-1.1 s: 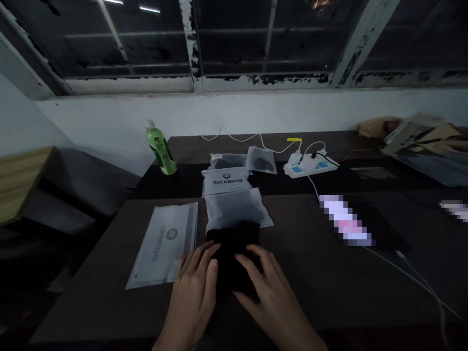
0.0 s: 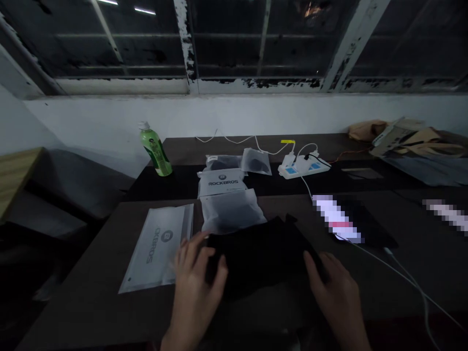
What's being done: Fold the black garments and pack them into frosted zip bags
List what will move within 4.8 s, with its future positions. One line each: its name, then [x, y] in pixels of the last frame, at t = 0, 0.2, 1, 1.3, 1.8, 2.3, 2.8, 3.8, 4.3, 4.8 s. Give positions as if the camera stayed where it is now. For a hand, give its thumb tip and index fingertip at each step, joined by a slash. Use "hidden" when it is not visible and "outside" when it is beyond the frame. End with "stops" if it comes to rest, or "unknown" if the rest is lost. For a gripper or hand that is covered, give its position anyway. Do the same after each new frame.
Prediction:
frosted zip bag: [231, 211] [231, 211] [231, 211] [231, 211] [231, 211] [231, 211] [231, 211] [238, 197] [238, 202] [238, 201]
black garment: [256, 255] [244, 255] [246, 261] [246, 262] [246, 242] hidden [243, 286] [236, 279] stops
left hand: [218, 258]/[218, 260] [181, 268]/[176, 276] [189, 246]/[194, 232] [194, 245]/[195, 234] [178, 206]/[175, 203] [152, 191]/[159, 201] [202, 213]/[199, 211] [206, 183]/[205, 187] [208, 228]/[212, 227] [204, 226]/[211, 227]
right hand: [307, 257]/[308, 262] [314, 255]/[316, 263] [304, 237]/[298, 233] [306, 231]/[294, 221] [314, 208]/[315, 201] [341, 189]/[339, 195] [266, 207]/[270, 213] [274, 178]/[266, 184] [223, 230]/[220, 231] [226, 223]/[226, 229]

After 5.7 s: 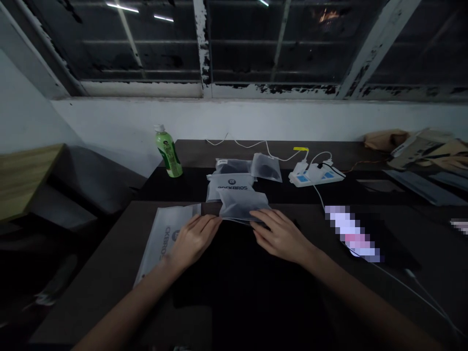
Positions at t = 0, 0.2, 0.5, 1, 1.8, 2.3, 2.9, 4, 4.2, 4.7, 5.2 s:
frosted zip bag: [244, 205] [241, 207] [238, 209] [236, 223] [158, 231] [154, 237] stops
black garment: hidden [247, 220] [244, 227] [246, 232] [252, 241] [241, 240] [257, 209] [245, 208] [244, 208] [252, 201] [251, 267]
left hand: [217, 225]/[223, 221] [219, 230]/[226, 224] [220, 234]/[230, 227] [192, 202]/[195, 202] [144, 221]/[141, 228] [212, 242]/[212, 243] [253, 254]/[254, 243] [211, 187]/[210, 193] [212, 186]/[208, 193] unknown
right hand: [257, 233]/[249, 227] [260, 220]/[253, 210] [248, 231]/[249, 212] [263, 214]/[246, 210] [296, 240]/[267, 227] [252, 229]/[257, 218] [283, 181]/[276, 180] [281, 195]/[275, 187] [279, 189]/[275, 187] [332, 170]/[327, 173] [298, 219]/[294, 217]

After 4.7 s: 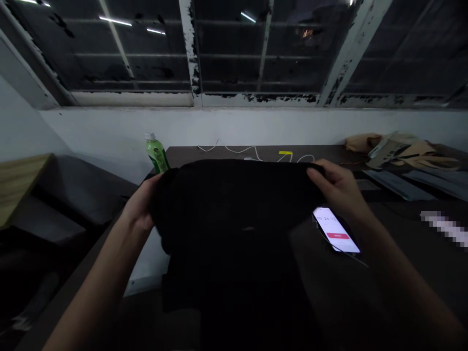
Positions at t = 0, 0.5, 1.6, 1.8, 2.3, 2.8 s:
frosted ROCKBROS zip bag: [216, 186] [216, 186] [221, 183] [223, 179] [229, 254] [231, 258]
black garment: [238, 203] [239, 267] [237, 248] stops
right hand: [306, 171]/[303, 174] [283, 218]/[280, 217] [235, 182]/[237, 183] [250, 179]/[250, 189] [230, 223]/[227, 229] [215, 227]/[216, 232]

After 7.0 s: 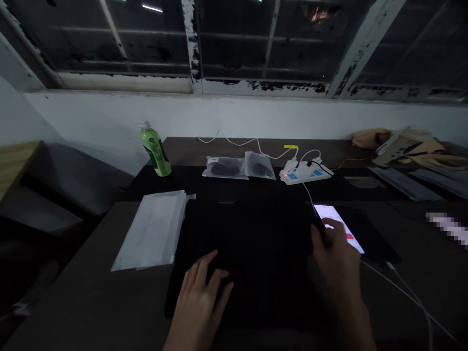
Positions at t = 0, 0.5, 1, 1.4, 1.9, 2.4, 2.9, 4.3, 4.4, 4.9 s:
frosted zip bag with barcode label: [259, 166] [259, 166] [259, 166] [259, 166] [257, 162] [252, 180] [241, 236] [239, 237] [238, 240] [238, 245]
black garment: [260, 253] [260, 246] [248, 280] [241, 260] [230, 301] stops
black garment: hidden hidden hidden hidden hidden hidden [244, 236] [240, 238] [241, 241] [241, 245]
left hand: [224, 281]/[228, 276] [192, 234]/[191, 240] unknown

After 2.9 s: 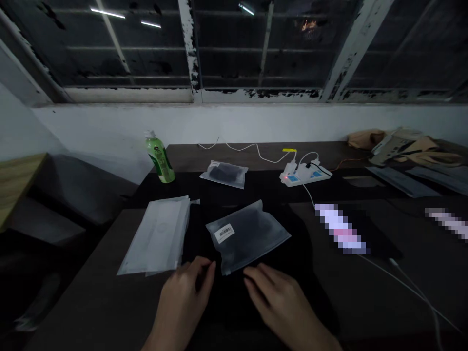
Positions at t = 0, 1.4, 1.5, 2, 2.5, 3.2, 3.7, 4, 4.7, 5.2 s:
frosted zip bag with barcode label: [247, 237] [246, 238] [245, 241] [245, 246] [245, 237] [247, 235] [193, 239] [160, 241] stops
black garment: [250, 237] [247, 239] [247, 242] [247, 247] [247, 242] [251, 276] [249, 265] [249, 265] [255, 244] [257, 255]
left hand: [213, 264]/[214, 268] [217, 262]/[217, 274] [214, 264]/[213, 278] [206, 248]/[206, 262] [200, 242]/[200, 243] [201, 235]/[203, 241] unknown
right hand: [256, 278]/[244, 271] [271, 250]/[268, 256] [289, 244]/[286, 247] [278, 226]/[276, 233] [289, 222]/[288, 228] [290, 215]/[287, 218] [279, 270]/[271, 253] [276, 277]/[258, 248] [266, 212]/[259, 214] [280, 208]/[283, 223]

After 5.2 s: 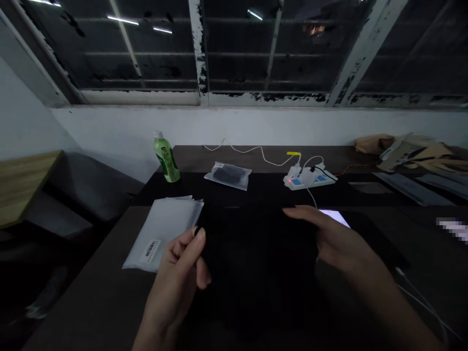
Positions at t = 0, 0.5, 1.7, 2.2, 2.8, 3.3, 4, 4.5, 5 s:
black garment: [256, 253] [255, 252] [260, 249] [261, 243] [253, 258] [247, 259] [244, 248] stops
left hand: [207, 230]/[212, 247] [229, 252]/[222, 237] [223, 238]/[238, 225] [202, 218]/[200, 219] [188, 189]/[191, 198] [228, 263]/[230, 225] [222, 258]/[223, 226] [220, 250]/[222, 226] [211, 228]/[212, 218]
right hand: [281, 210]/[283, 225] [278, 241]/[286, 258] [284, 252]/[290, 242] [332, 221]/[322, 211] [324, 193]/[317, 191] [272, 233]/[272, 216] [232, 190]/[233, 184] [229, 193]/[229, 186] [239, 180]/[240, 180]

